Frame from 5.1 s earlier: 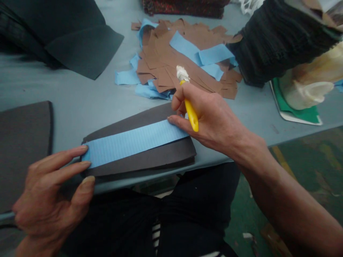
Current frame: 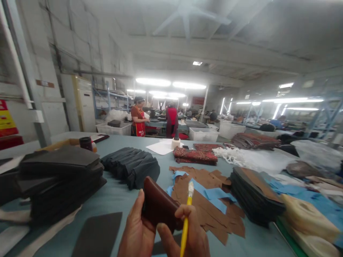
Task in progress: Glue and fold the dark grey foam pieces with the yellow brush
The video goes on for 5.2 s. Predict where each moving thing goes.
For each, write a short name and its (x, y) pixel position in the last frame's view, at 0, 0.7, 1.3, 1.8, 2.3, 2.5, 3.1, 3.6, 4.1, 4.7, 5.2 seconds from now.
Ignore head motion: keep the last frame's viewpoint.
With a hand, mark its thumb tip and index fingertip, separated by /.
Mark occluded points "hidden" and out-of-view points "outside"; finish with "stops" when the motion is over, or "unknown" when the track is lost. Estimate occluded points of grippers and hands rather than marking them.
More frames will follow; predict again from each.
yellow glue brush: (186, 220) (187, 195) (212, 194) (216, 219) (202, 172) (206, 169) (224, 191) (224, 241) (223, 248) (221, 247) (224, 250)
dark grey piece with brown leather face: (160, 206) (163, 218) (168, 213) (182, 217) (180, 193) (178, 194) (190, 210) (185, 256) outside outside outside
left hand: (145, 194)/(150, 187) (147, 203)/(159, 199) (155, 202)/(159, 192) (170, 204)/(173, 193) unknown
right hand: (165, 217)/(175, 215) (175, 200)/(177, 202) (195, 196)/(202, 201) (205, 227)/(199, 235) (190, 172)/(191, 172) (190, 171)/(194, 169) (200, 188)/(211, 187) (209, 241)/(215, 239) (207, 249)/(213, 249) (203, 249)/(211, 252) (205, 254)/outside

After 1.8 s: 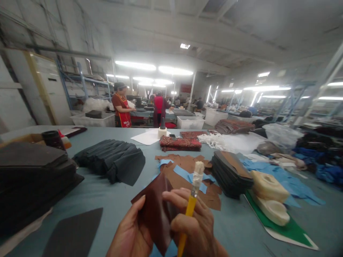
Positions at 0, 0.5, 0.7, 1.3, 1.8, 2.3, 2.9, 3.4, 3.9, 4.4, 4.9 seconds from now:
yellow glue brush: (190, 208) (174, 164) (177, 160) (199, 179) (201, 221) (200, 226) (199, 225) (201, 228) (202, 255) (195, 254) (193, 249)
dark grey piece with brown leather face: (156, 211) (143, 192) (138, 196) (165, 204) (164, 242) (162, 248) (159, 249) (156, 246) (163, 251) stops
right hand: (178, 219)/(172, 227) (162, 165)/(161, 165) (160, 164)/(163, 162) (176, 179)/(186, 176) (188, 223)/(193, 220) (186, 229)/(192, 229) (183, 230)/(190, 231) (185, 234)/(195, 234) outside outside outside

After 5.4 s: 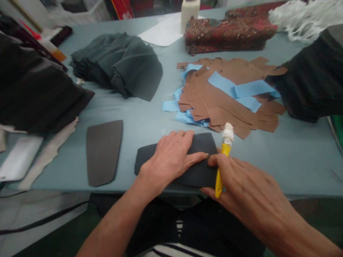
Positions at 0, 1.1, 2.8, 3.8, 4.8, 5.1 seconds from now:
left hand: (202, 155)/(191, 142) (161, 132)/(162, 145) unknown
right hand: (207, 184)/(209, 168) (244, 152)/(274, 167) unknown

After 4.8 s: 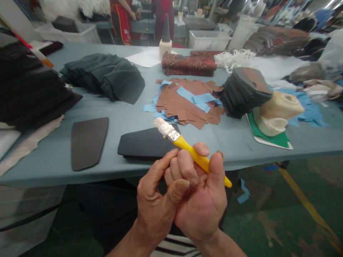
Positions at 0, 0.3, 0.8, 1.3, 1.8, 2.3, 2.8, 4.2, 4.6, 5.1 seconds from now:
yellow glue brush: (192, 152) (187, 157) (174, 154) (177, 154) (180, 154) (186, 153) (185, 153) (184, 151) (186, 156) (187, 161)
left hand: (187, 175)/(178, 153) (177, 178)/(183, 163) (180, 185)/(175, 163) (159, 181)/(166, 180) (176, 187)/(172, 191) (169, 186)/(168, 198) (159, 188)/(158, 206) (174, 185)/(170, 191) (179, 178)/(181, 177) (175, 178)/(180, 183)
right hand: (218, 145)/(201, 161) (217, 151)/(200, 167) (203, 151)/(192, 161) (202, 149)/(194, 158) (207, 152)/(194, 165) (212, 151)/(200, 163) (204, 149)/(193, 159) (200, 145)/(196, 155) (199, 149)/(192, 159) (196, 152)/(189, 162)

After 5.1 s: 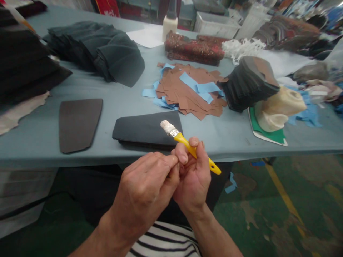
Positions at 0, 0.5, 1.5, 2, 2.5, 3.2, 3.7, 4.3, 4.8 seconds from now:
yellow glue brush: (190, 147) (199, 147) (189, 171) (175, 171) (174, 169) (174, 173) (172, 174) (180, 182) (190, 181)
left hand: (175, 164)/(180, 170) (168, 171)/(171, 184) (158, 176)/(159, 181) (151, 174)/(146, 166) (155, 175)/(142, 160) (157, 167)/(146, 154) (158, 169)/(149, 150) (171, 187)/(147, 151) (160, 181)/(138, 143)
right hand: (201, 137)/(191, 149) (206, 137)/(198, 148) (168, 175)/(173, 183) (154, 182)/(157, 175) (149, 180)/(158, 185) (152, 187)/(157, 190) (147, 192)/(152, 188) (151, 207)/(160, 188) (157, 196)/(173, 197)

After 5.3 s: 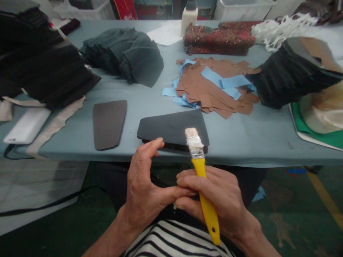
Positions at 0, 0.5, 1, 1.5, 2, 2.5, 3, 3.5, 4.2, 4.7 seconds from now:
yellow glue brush: (203, 184) (226, 177) (223, 172) (252, 175) (210, 172) (201, 170) (198, 175) (202, 177) (198, 182) (199, 185)
left hand: (186, 178)/(161, 142) (182, 175)/(178, 157) (162, 158)/(180, 163) (145, 150)/(174, 149) (143, 156)/(168, 153) (130, 161)/(159, 156) (114, 164)/(160, 159) (123, 164)/(163, 160) (121, 161)/(158, 154) (118, 168)/(159, 158)
right hand: (175, 203)/(181, 189) (194, 184)/(202, 188) (194, 169)/(199, 173) (231, 169)/(229, 165) (173, 177)/(185, 169) (182, 158)/(183, 173) (175, 169)/(174, 169) (182, 168)/(177, 171) (175, 177)/(176, 176) (179, 174)/(175, 177)

